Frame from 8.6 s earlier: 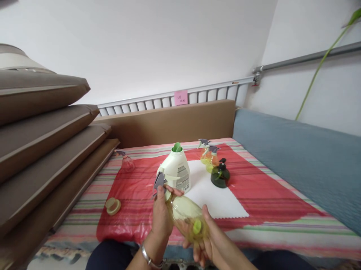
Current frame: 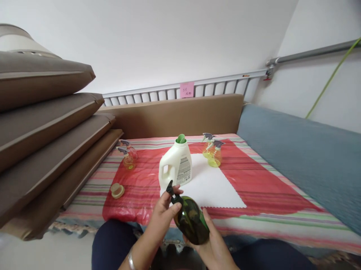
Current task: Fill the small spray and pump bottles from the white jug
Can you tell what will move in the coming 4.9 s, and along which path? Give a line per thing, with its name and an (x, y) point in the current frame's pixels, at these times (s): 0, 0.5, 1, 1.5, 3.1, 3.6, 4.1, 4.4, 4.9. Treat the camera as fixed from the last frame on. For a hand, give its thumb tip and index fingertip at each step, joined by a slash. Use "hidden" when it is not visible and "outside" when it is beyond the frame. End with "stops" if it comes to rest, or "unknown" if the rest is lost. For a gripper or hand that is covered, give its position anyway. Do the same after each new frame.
dark green bottle: (191, 221) (191, 220) (191, 219) (191, 221) hidden hidden (238, 190) (243, 156) (235, 147)
black pump head with white tube: (173, 193) (172, 196) (172, 195) (174, 197) (157, 167) (163, 166) (164, 164) (171, 163) (175, 161)
white jug with green spout: (177, 164) (177, 164) (177, 164) (177, 164) (177, 164) (178, 164) (179, 167) (184, 168) (187, 166)
left hand: (180, 202)/(178, 189) (183, 206)/(183, 193) (183, 206)/(178, 193) (182, 207)/(182, 190) (152, 160)/(159, 156) (160, 158)/(165, 155) (162, 156)/(169, 155) (170, 154)/(177, 154) (176, 153)/(181, 153)

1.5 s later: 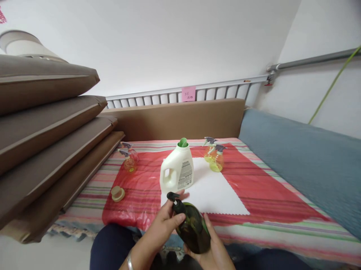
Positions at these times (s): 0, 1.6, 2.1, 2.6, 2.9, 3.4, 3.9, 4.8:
dark green bottle: (193, 227) hidden hidden (242, 196) (246, 162) (238, 152) (237, 147) (230, 142)
black pump head with white tube: (176, 202) (158, 171) (164, 170) (165, 168) (173, 167) (177, 165) stops
white jug with green spout: (178, 168) (178, 168) (180, 168) (180, 171) (186, 172) (189, 170) stops
left hand: (184, 213)/(184, 195) (154, 163)/(160, 160) (162, 161)/(167, 158) (164, 159)/(171, 158) (172, 158)/(178, 158) (178, 157)/(183, 157) stops

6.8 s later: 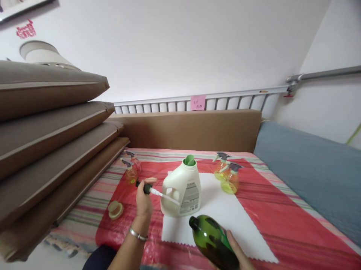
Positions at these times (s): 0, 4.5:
black pump head with white tube: (148, 188) (161, 221)
left hand: (145, 183)/(153, 182) (161, 212)/(174, 224)

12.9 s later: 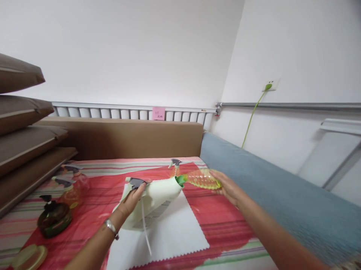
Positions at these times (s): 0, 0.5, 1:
ribbed yellow spray bottle: (202, 179) (201, 174) (191, 168)
right hand: (211, 172)/(208, 172) (202, 164)/(205, 164) (189, 169)/(190, 154)

